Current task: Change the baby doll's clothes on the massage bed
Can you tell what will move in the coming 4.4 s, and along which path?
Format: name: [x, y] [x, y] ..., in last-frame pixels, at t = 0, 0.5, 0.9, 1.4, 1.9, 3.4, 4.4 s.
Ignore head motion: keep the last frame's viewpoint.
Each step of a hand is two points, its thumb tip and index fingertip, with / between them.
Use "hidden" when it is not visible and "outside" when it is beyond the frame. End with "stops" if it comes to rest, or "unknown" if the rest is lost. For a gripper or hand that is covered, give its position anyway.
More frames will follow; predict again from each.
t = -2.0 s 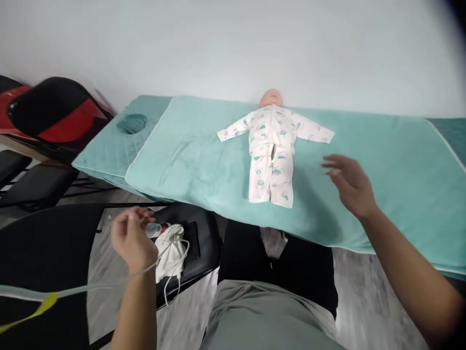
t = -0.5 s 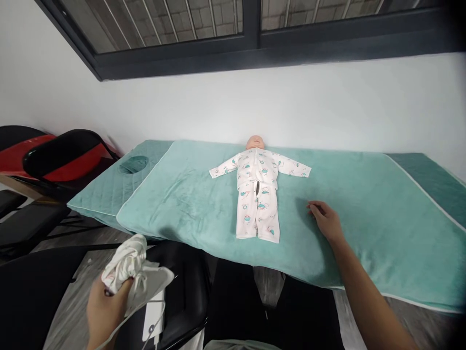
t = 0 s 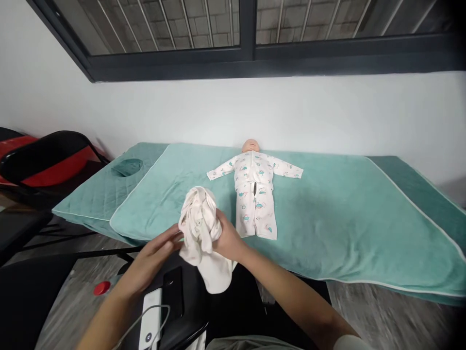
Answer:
cream baby top: [203, 236] [313, 209] [329, 203] [324, 196] stops
left hand: [173, 244]/[184, 228] [222, 280]/[222, 280] [243, 176]/[243, 170] [250, 150]/[253, 149] [246, 153]/[252, 150] [249, 161]/[252, 158] [250, 167]/[250, 160]
right hand: [197, 246]/[206, 208] [309, 212]/[326, 191] [323, 211]/[332, 195] [257, 158]/[257, 154] [252, 152]/[253, 158] [255, 161]/[255, 165] [250, 170]/[256, 173]

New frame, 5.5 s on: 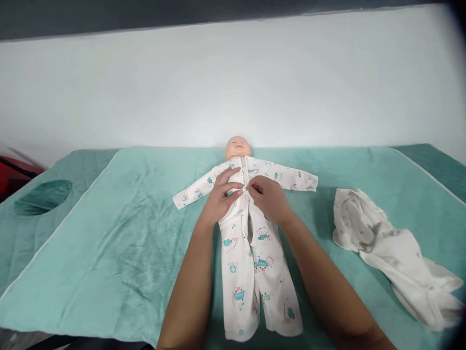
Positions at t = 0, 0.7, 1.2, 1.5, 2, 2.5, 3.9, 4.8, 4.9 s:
baby doll: [244, 194] [244, 194] [244, 194] [244, 194] [244, 192] [257, 183] [251, 193] [234, 194] [231, 190]
white baby top with teal print: [245, 183] [278, 183] [279, 181] [272, 178] [211, 205] [219, 203] [290, 192] [287, 190] [287, 189]
left hand: [243, 191]/[246, 189] [178, 185]/[176, 185] [214, 172]/[215, 168] [205, 173]/[210, 172] [203, 173]/[208, 174] [194, 183]/[202, 179] [280, 169]/[274, 164] [263, 168]/[267, 164] [258, 165]/[263, 160]
right hand: [251, 186]/[252, 192] [321, 173]/[319, 179] [242, 192]/[234, 184] [216, 178]/[215, 175] [213, 184]/[211, 175] [226, 167]/[225, 161] [287, 167]/[285, 168] [294, 169]/[290, 168] [297, 169]/[293, 167]

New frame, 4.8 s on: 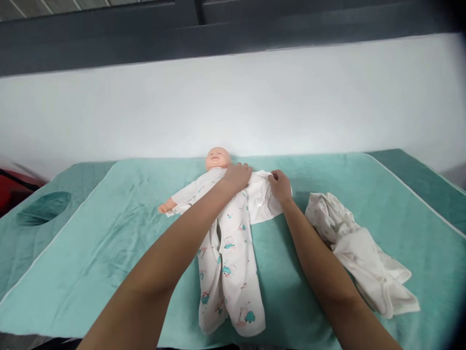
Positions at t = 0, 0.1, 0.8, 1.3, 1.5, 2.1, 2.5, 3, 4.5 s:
white baby pants with teal print: [227, 261] [227, 261] [227, 261] [227, 261] [227, 261] [222, 266] [226, 275] [227, 283] [146, 307]
left hand: [243, 177]/[247, 172] [237, 174]/[243, 169] [231, 172]/[236, 169] [223, 188]/[225, 180] [198, 197]/[200, 190] [203, 214]/[199, 208] [202, 249]/[199, 228] [205, 279]/[201, 254] outside/[41, 306]
right hand: [272, 176]/[269, 176] [275, 176]/[272, 175] [274, 178]/[273, 173] [286, 169]/[285, 169] [291, 167]/[289, 166] [231, 198]/[243, 203] [239, 238]/[245, 226] [239, 272]/[243, 257] outside

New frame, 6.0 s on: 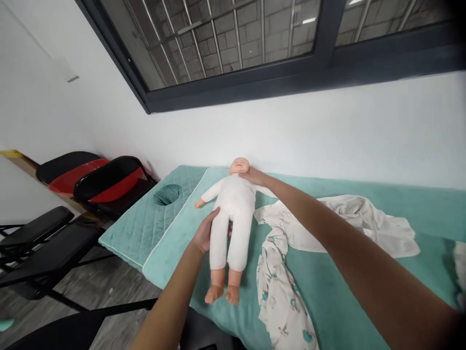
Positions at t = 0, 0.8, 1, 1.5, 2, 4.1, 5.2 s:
white baby top with teal print: [335, 224] [317, 220] [317, 220] [328, 248] [390, 289] hidden hidden
white baby pants with teal print: [281, 290] [281, 290] [289, 284] [360, 322] [417, 343] hidden hidden
cream baby top: [460, 264] [460, 264] [460, 264] [460, 264] [460, 264] outside outside
left hand: [221, 210]/[232, 214] [255, 263]/[273, 246] [279, 258]/[288, 248] [363, 283]/[370, 246] outside unknown
right hand: [237, 175]/[239, 170] [321, 213]/[329, 213] [343, 214]/[344, 206] outside/[455, 334] outside/[415, 306] outside outside

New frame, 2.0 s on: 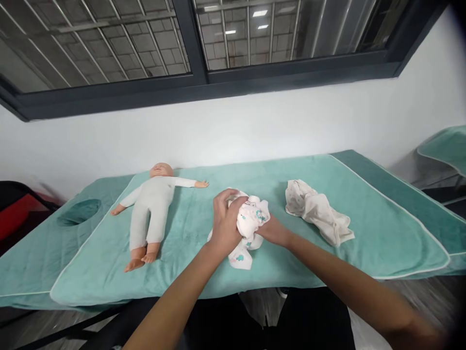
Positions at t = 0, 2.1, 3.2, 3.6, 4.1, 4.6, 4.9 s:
white baby pants with teal print: [248, 231] hidden hidden hidden hidden outside outside
cream baby top: [316, 210] [310, 207] [259, 194] [223, 205] [226, 213] [238, 231] [241, 221]
cream baby pants: hidden hidden [282, 217] [278, 198] [330, 200] stops
right hand: [245, 230]/[242, 213] [312, 196]/[322, 204] [280, 223]/[277, 205] [289, 200]/[285, 193] [272, 227]/[268, 199] [262, 212]/[251, 208] [285, 196]/[275, 196]

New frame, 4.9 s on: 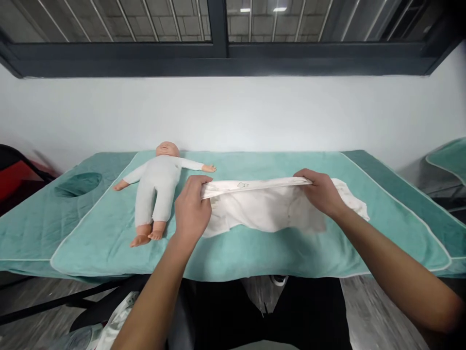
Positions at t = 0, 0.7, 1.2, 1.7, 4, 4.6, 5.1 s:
baby doll: [159, 178] [159, 178] [159, 178] [159, 178] [166, 169] [251, 182] [251, 187]
cream baby top: [258, 205] [244, 194] stops
left hand: [203, 197]/[212, 182] [210, 173]/[208, 173] [233, 180]/[234, 175] [233, 183]/[232, 177] [152, 173]/[158, 170] [243, 185]/[241, 181] [218, 176]/[217, 176]
right hand: [305, 185]/[294, 183] [269, 171]/[268, 169] [246, 176]/[244, 171] [247, 178]/[245, 174] unknown

